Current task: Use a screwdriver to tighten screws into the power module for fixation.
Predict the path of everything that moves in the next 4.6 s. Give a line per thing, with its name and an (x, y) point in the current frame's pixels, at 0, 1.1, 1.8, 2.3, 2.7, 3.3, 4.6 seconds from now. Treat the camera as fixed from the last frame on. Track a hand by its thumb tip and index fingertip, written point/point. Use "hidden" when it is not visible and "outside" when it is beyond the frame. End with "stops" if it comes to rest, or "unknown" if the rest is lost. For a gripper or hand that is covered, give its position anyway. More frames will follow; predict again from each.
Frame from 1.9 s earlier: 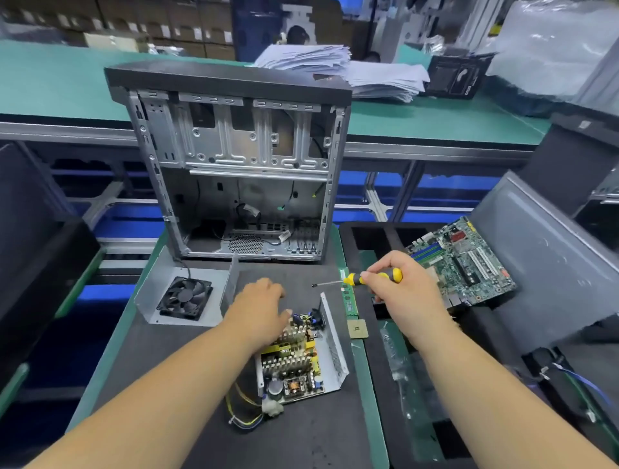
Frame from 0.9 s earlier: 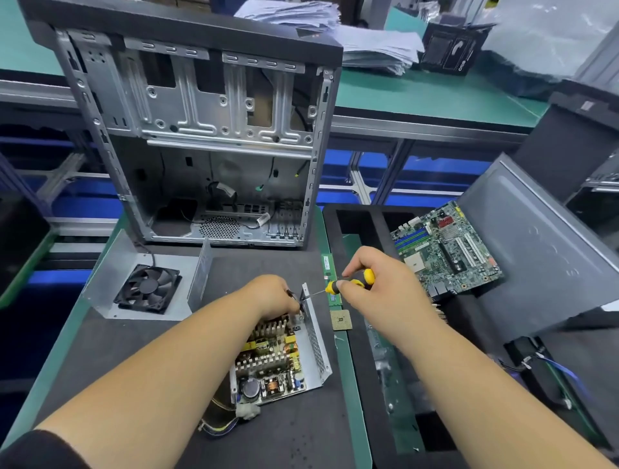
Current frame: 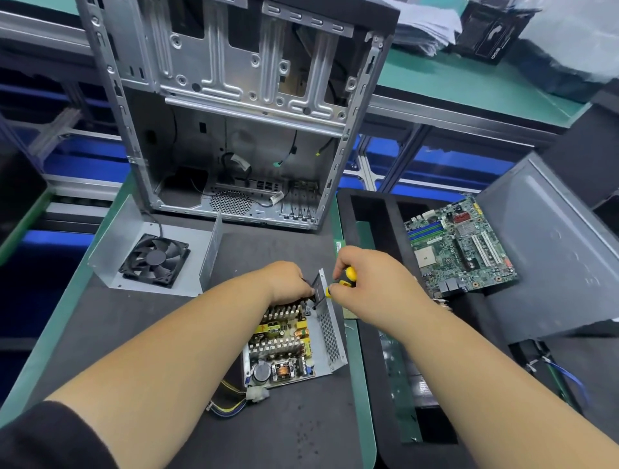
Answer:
yellow and black screwdriver: (343, 279) (331, 280) (323, 290) (322, 289) (318, 297) (318, 293) (316, 299)
right hand: (335, 285)/(341, 280) (322, 286)/(326, 280) (320, 284)/(327, 277) (315, 279)/(326, 273) (323, 283)/(324, 277) (326, 277)/(334, 271) (313, 263)/(338, 285)

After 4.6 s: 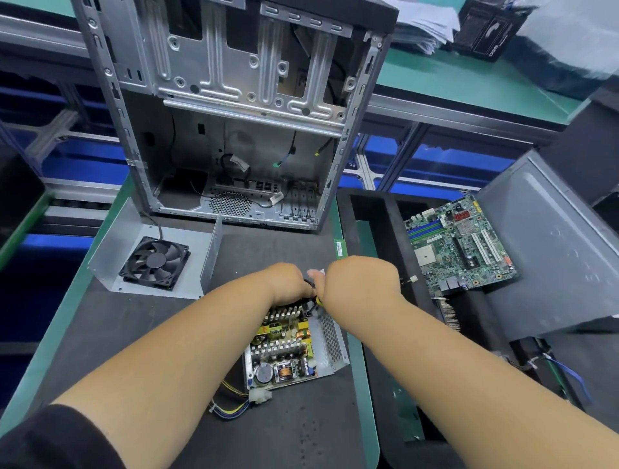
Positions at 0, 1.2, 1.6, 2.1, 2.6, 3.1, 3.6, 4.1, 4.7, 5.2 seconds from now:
yellow and black screwdriver: (318, 300) (322, 289) (321, 289) (320, 288) (320, 296) (320, 298) (319, 299) (357, 264) (314, 231) (320, 262)
left hand: (312, 288)/(297, 299) (311, 291)/(295, 292) (308, 291)/(296, 297) (306, 292)/(294, 293) (309, 293)/(294, 293) (309, 293)/(294, 291) (311, 292)/(293, 293) (288, 246)/(291, 238) (200, 269)/(208, 268) (247, 312)/(235, 294)
right hand: (314, 264)/(340, 285) (323, 280)/(331, 271) (313, 275)/(333, 277) (316, 282)/(327, 271) (321, 286)/(329, 278) (325, 285)/(333, 277) (320, 282)/(331, 275) (376, 248)/(361, 257) (326, 256)/(313, 241) (315, 276)/(334, 285)

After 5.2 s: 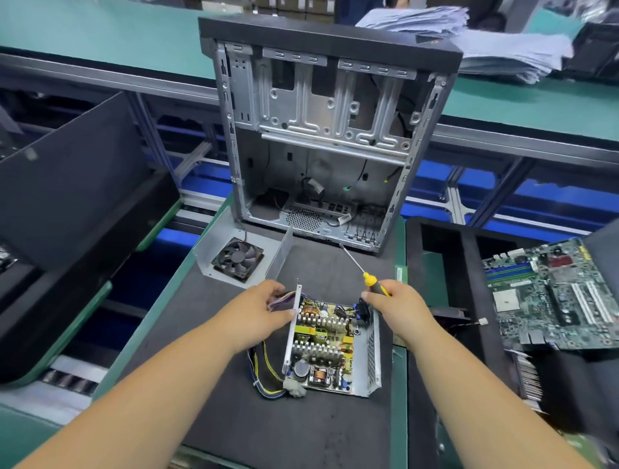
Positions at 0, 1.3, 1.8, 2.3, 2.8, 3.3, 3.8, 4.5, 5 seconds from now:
yellow and black screwdriver: (370, 280) (428, 352) (323, 267) (315, 277) (353, 279) (373, 300) (338, 336) (377, 327) (383, 305)
open power supply module with cables: (332, 346) (319, 382) (330, 379) (333, 383) (340, 385) (341, 386) (332, 383) (338, 390) (347, 385)
left hand: (295, 310)/(289, 294) (275, 322)/(268, 300) (241, 339)/(235, 326) (242, 350)/(233, 335) (325, 328)/(303, 284) (292, 331)/(300, 322) (245, 369)/(249, 351) (313, 445)/(305, 429) (308, 399)/(310, 402)
right hand: (364, 293)/(381, 305) (410, 371)/(406, 382) (311, 280)/(329, 294) (306, 307)/(334, 296) (339, 304)/(348, 298) (364, 323)/(371, 311) (341, 349)/(333, 344) (368, 347)/(362, 331) (376, 317)/(376, 314)

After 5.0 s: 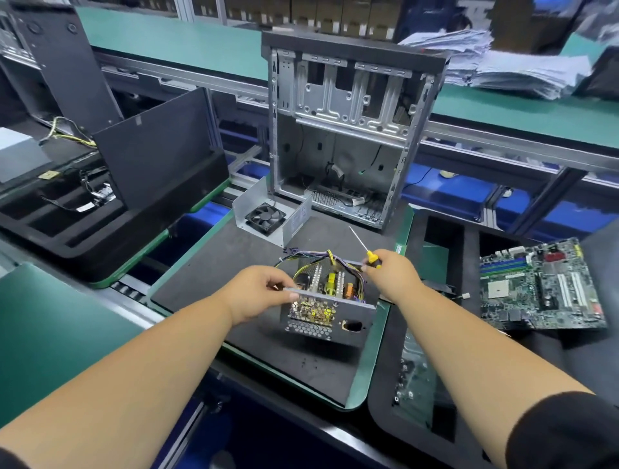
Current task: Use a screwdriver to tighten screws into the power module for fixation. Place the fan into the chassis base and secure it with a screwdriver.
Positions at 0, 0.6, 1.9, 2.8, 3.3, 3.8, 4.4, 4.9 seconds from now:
yellow and black screwdriver: (371, 257) (402, 241) (360, 199) (381, 189) (332, 144) (310, 163) (372, 176) (424, 185)
open power supply module with cables: (329, 302) (343, 264) (345, 259) stops
small black screw: hidden hidden hidden hidden hidden (292, 175) (336, 182) (366, 189)
left hand: (296, 298)/(297, 296) (327, 222)/(329, 225) (293, 248)/(295, 249) (304, 202)/(302, 202) (286, 165)/(292, 161) (288, 174)/(291, 171) (331, 180)/(337, 180) (360, 192)/(366, 185)
right hand: (364, 266)/(365, 265) (387, 250)/(387, 254) (360, 209)/(354, 192) (382, 197)/(389, 193) (341, 139)/(335, 140) (317, 159)/(317, 164) (379, 172)/(382, 175) (441, 172)/(441, 185)

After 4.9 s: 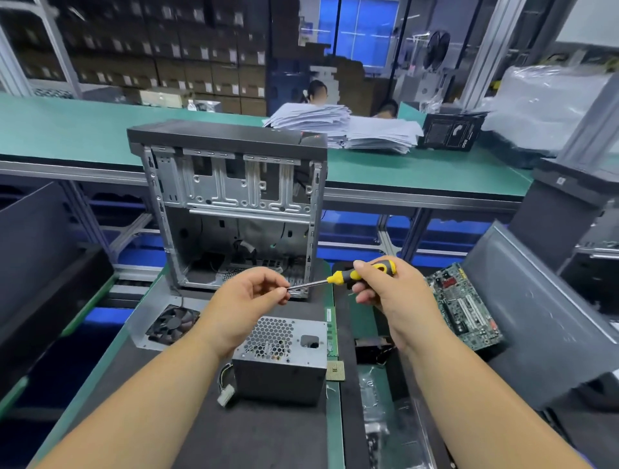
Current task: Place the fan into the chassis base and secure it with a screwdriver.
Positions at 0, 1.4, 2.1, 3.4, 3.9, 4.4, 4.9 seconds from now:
yellow and black screwdriver: (344, 277) (371, 301) (363, 300) (331, 299) (330, 301) stops
small black screw: (288, 289) (326, 317) (324, 318) (314, 335) stops
left hand: (282, 292)/(288, 287) (308, 342)/(318, 343) (307, 337)/(316, 344) (315, 331)/(312, 340) stops
right hand: (356, 263)/(359, 274) (382, 283)/(386, 295) (371, 283)/(377, 293) (338, 291)/(329, 289) (325, 274)/(322, 263) (319, 273)/(317, 249) (325, 275)/(321, 257)

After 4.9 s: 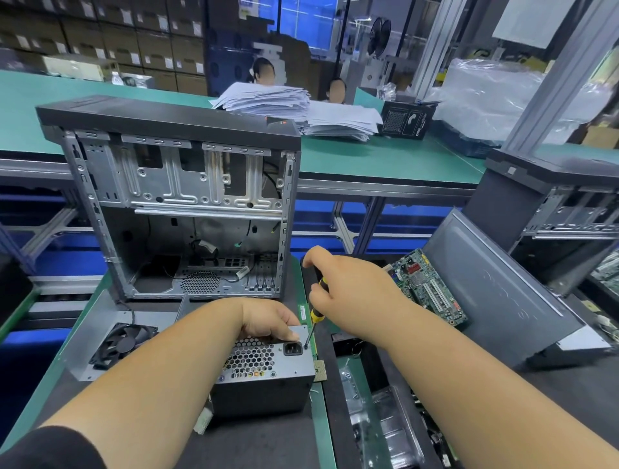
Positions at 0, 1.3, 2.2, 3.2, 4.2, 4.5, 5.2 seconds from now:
right hand: (312, 280)/(305, 260) (300, 286)/(310, 284) (308, 287)/(301, 260) (308, 279)/(297, 266) (315, 284)/(309, 268) (299, 282)/(315, 287) (313, 286)/(300, 274)

